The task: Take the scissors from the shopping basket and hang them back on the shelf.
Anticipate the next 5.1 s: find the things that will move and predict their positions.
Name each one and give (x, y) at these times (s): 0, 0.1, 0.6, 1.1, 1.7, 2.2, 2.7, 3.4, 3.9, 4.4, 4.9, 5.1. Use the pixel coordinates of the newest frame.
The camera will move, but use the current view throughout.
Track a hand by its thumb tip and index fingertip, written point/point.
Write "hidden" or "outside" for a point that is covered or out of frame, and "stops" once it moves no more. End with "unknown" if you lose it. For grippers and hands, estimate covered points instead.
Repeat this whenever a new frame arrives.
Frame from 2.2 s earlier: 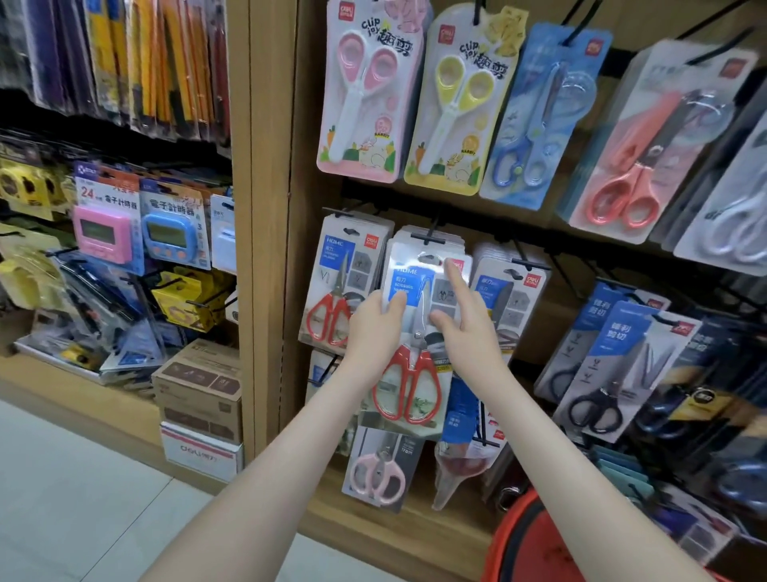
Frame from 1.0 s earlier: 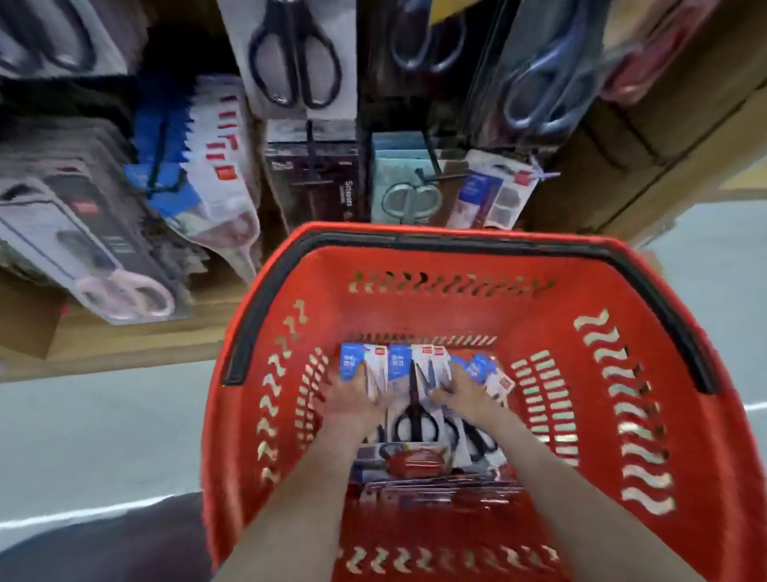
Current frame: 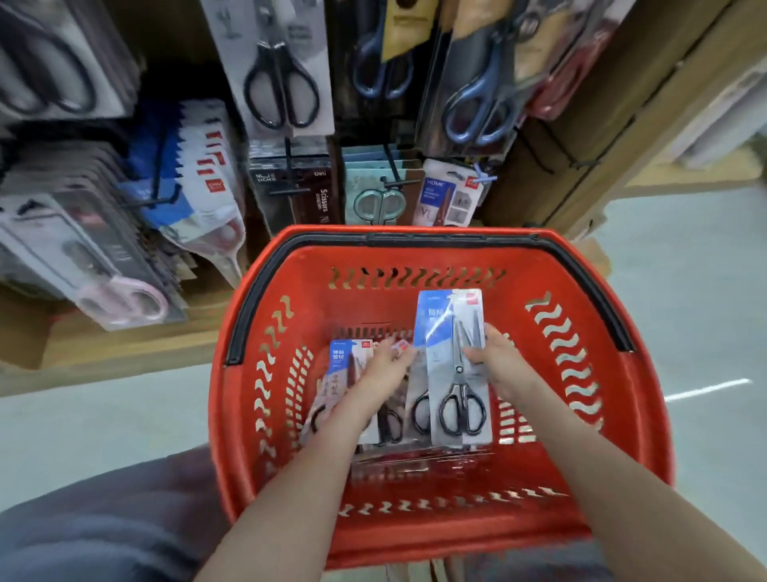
black scissors on blue-white card: (458, 366) (464, 366) (396, 302) outside outside outside outside outside hidden hidden hidden hidden
black scissors on blue-white card: (418, 378) (418, 375) (309, 292) outside outside outside outside outside outside outside outside outside
black scissors on blue-white card: hidden hidden hidden hidden hidden hidden hidden (119, 16) (135, 16) outside outside outside
left hand: (416, 345)/(395, 337) (428, 331)/(422, 333) (273, 236)/(294, 240) outside outside outside outside outside outside outside outside outside
right hand: (461, 352)/(455, 332) (465, 346)/(455, 323) (425, 253)/(405, 224) outside outside outside outside outside outside outside outside outside

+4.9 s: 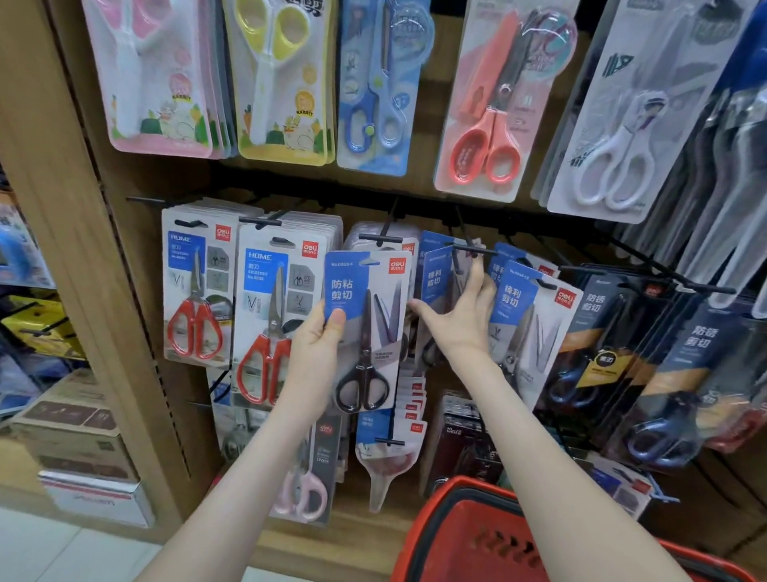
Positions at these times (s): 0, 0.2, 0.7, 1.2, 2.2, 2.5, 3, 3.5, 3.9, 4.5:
black scissors on blue-white card: (366, 332) (363, 336) (384, 353) (445, 345) (441, 354) (445, 358) (446, 359) (449, 316) (446, 311) (439, 296)
left hand: (341, 310)/(354, 288) (339, 314)/(350, 290) (356, 326)/(372, 307) (432, 312)/(418, 257) (414, 323)/(415, 267) (417, 325)/(407, 267) (423, 335)/(415, 270) (415, 332)/(391, 268) (397, 325)/(386, 265) (389, 330)/(388, 264)
right hand: (413, 296)/(476, 252) (418, 291)/(475, 253) (454, 298)/(467, 265) (459, 315)/(478, 255) (435, 325)/(467, 255) (438, 328)/(471, 256) (437, 329)/(472, 258) (453, 300)/(466, 253) (451, 296)/(467, 253) (405, 300)/(470, 249)

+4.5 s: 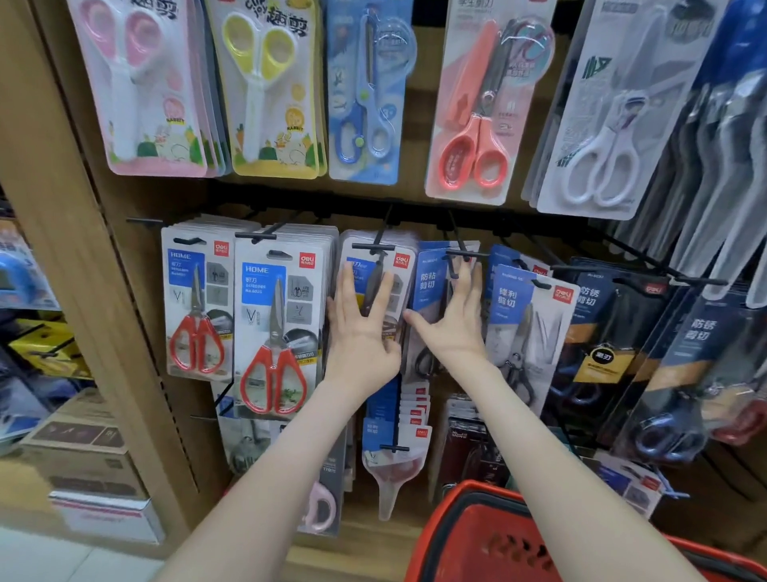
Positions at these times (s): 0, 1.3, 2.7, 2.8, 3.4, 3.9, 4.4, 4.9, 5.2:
navy scissors on blue-white card: hidden hidden hidden outside outside outside outside (468, 571) (405, 489)
left hand: (389, 336)/(385, 271) (405, 332)/(386, 269) outside outside outside outside/(533, 581) outside outside/(504, 562) (432, 536)/(439, 521)
right hand: (403, 306)/(465, 253) (432, 304)/(461, 248) outside outside outside outside outside/(649, 567) outside/(549, 476) (490, 540)/(563, 422)

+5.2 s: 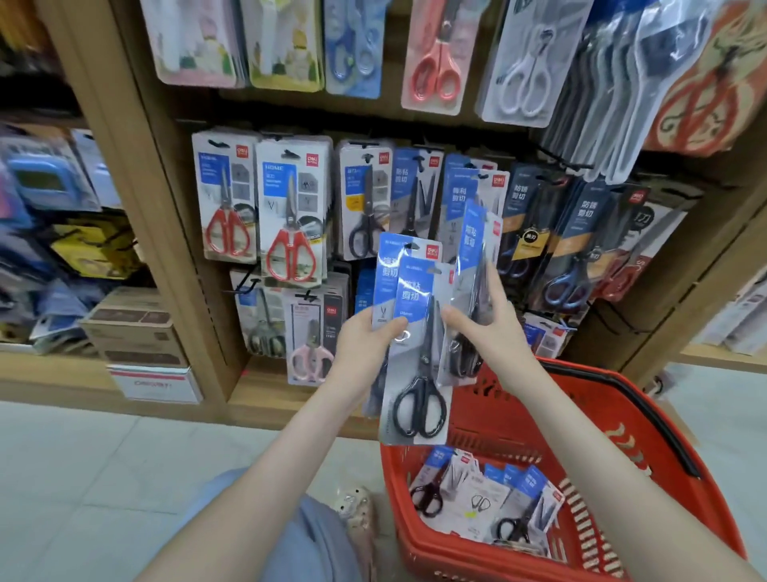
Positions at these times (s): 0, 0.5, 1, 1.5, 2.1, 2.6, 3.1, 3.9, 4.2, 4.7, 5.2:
black scissors on blue-white card: (472, 294) (416, 233) (408, 206) (404, 164) stops
navy scissors on blue-white card: (389, 294) (304, 221) (300, 210) (336, 217) (399, 251) (383, 243) (392, 234) (417, 246) (435, 253) (410, 246) (381, 256)
black scissors on blue-white card: (419, 350) (354, 262) (348, 244) (375, 258) (468, 255) (476, 218) (475, 231) (457, 181) stops
left hand: (406, 317)/(410, 311) (332, 237)/(333, 225) (328, 228)/(328, 217) (354, 239)/(356, 230) (389, 238)/(401, 238) (369, 226)/(380, 225) (380, 219)/(386, 218) (404, 231)/(411, 229) (424, 241)/(428, 238) (317, 232)/(316, 217) (352, 252)/(362, 254)
right hand: (437, 303)/(484, 249) (397, 262)/(433, 201) (391, 236)/(429, 190) (407, 227)/(390, 230) (487, 228)/(477, 240) (495, 200)/(489, 213) (492, 206)/(484, 220) (479, 201)/(482, 200) (451, 225)/(443, 218) (421, 213)/(414, 212) (390, 217)/(381, 219)

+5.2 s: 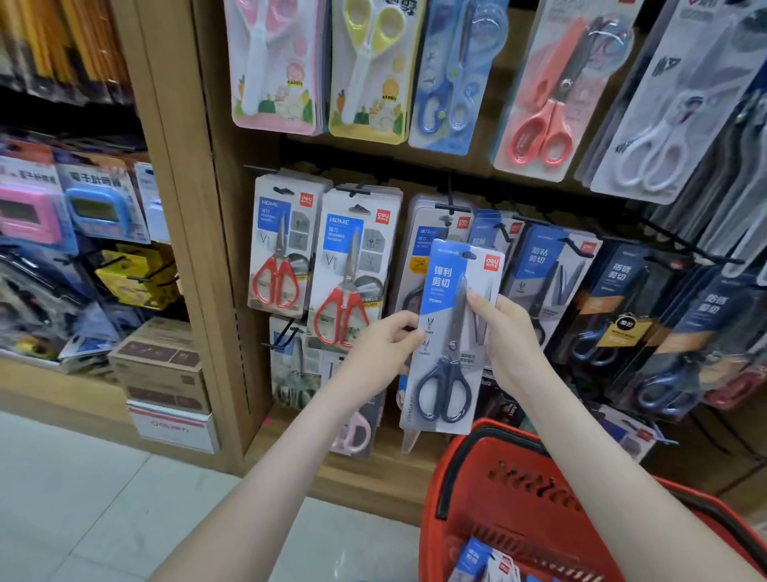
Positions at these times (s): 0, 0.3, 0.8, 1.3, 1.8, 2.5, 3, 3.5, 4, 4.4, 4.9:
navy scissors on blue-white card: (453, 336) (502, 354) (571, 336) (516, 339) (449, 320) (446, 318) (416, 305) (416, 301) (414, 306) (413, 301) (459, 304)
black scissors on blue-white card: (545, 278) (545, 278) (545, 278) (545, 278) (547, 284) (599, 316) (516, 299) (499, 295) (488, 264) (499, 266) (509, 267)
left hand: (420, 329)/(431, 332) (454, 342)/(458, 316) (511, 338)/(519, 302) (502, 324)/(508, 307) (437, 306)/(440, 297) (432, 300)/(437, 286) (403, 291)/(405, 278) (402, 293)/(407, 279) (401, 302)/(405, 288) (399, 297)/(403, 277) (444, 294)/(450, 272)
right hand: (470, 292)/(457, 291) (516, 310)/(504, 308) (589, 299)/(579, 291) (545, 302)/(539, 296) (511, 274)/(589, 253) (546, 304)/(657, 251) (474, 283)/(536, 226) (461, 285)/(519, 240) (460, 266)/(512, 227) (474, 269)/(516, 226) (510, 265)/(507, 249)

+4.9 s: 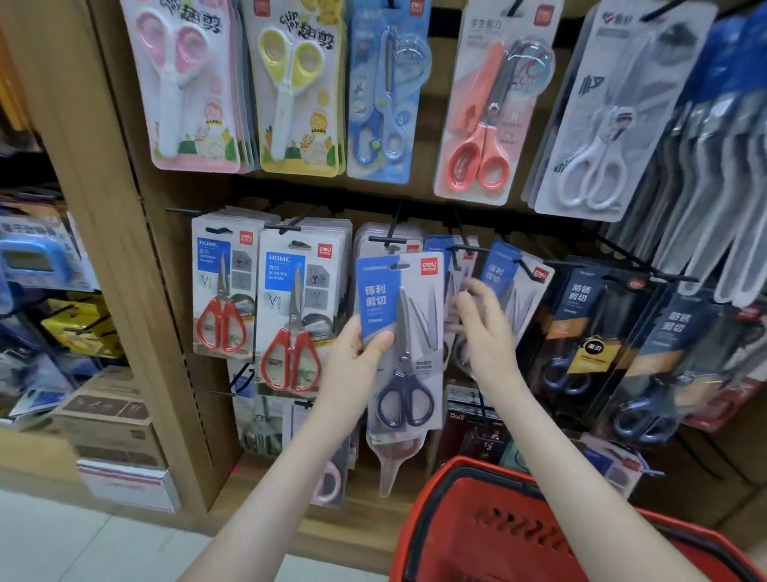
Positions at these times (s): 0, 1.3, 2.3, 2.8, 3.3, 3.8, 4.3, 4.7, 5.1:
navy scissors on blue-white card: (401, 342) (506, 321) (500, 318) stops
black scissors on blue-white card: hidden hidden outside outside outside (349, 448) (103, 375) (97, 374) (99, 360)
small red-handled scissors pack: hidden hidden outside outside outside (460, 458) (209, 324) (197, 298) (206, 299)
left hand: (389, 331)/(393, 306) (488, 337)/(474, 283) outside outside outside/(542, 566) (352, 428)/(350, 401) (109, 351)/(107, 334) (107, 351)/(96, 337) (102, 338)/(88, 326)
right hand: (459, 295)/(457, 277) (522, 315)/(536, 276) outside outside outside (465, 434)/(455, 421) (230, 304)/(224, 298) (213, 282)/(208, 283) (228, 286)/(227, 286)

